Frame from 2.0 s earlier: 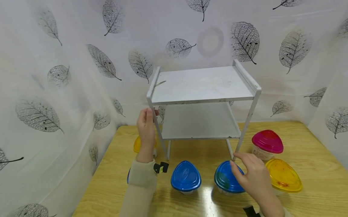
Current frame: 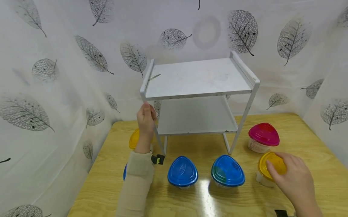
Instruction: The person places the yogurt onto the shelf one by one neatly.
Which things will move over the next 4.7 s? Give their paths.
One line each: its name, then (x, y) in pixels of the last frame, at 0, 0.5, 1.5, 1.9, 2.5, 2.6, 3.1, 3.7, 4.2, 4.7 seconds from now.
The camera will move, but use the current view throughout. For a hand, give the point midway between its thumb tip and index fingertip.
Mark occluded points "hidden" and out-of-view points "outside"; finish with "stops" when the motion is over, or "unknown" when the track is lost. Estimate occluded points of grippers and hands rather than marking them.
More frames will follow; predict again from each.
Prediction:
right hand: (272, 159) (269, 162) (270, 164) (271, 164) (281, 164) (280, 165) (276, 164) (273, 162) (272, 162) (278, 159)

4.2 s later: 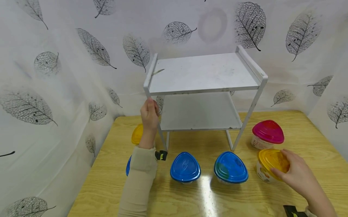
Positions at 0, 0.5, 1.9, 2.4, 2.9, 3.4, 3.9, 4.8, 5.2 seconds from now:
right hand: (276, 160) (283, 157) (276, 159) (279, 157) (278, 159) (277, 160) (277, 159) (280, 162) (279, 163)

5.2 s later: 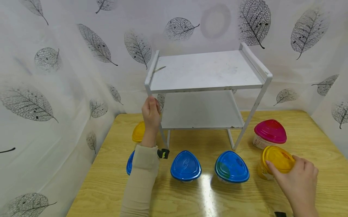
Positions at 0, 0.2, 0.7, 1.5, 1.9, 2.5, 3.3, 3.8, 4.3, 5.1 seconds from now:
right hand: (281, 163) (282, 162) (282, 160) (283, 160) (281, 161) (281, 159) (287, 160) (287, 159) (288, 156) (289, 165)

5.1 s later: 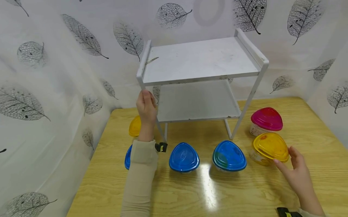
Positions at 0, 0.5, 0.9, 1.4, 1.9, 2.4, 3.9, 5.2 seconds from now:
right hand: (285, 153) (278, 155) (274, 156) (266, 155) (265, 158) (265, 158) (262, 155) (262, 153)

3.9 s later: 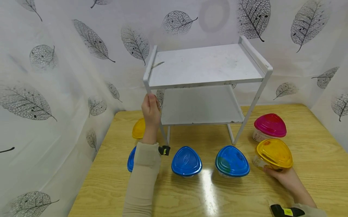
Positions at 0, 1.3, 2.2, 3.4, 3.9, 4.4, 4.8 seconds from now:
yogurt cup with yellow lid: (272, 156) (273, 153) (275, 148) (276, 137) (278, 135) (275, 130) (267, 126)
right hand: (265, 161) (266, 159) (268, 154) (268, 143) (270, 140) (267, 137) (259, 134)

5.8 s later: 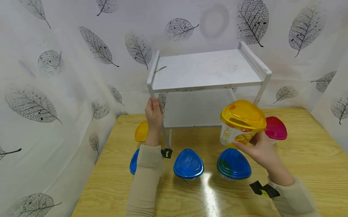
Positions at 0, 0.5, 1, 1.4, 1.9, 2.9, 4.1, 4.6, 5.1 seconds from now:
yogurt cup with yellow lid: (242, 124) (234, 125) (228, 126) (225, 126) (225, 123) (232, 111) (239, 96) (238, 88) (235, 80)
right hand: (239, 133) (232, 134) (226, 137) (224, 136) (223, 133) (228, 123) (233, 108) (236, 98) (233, 90)

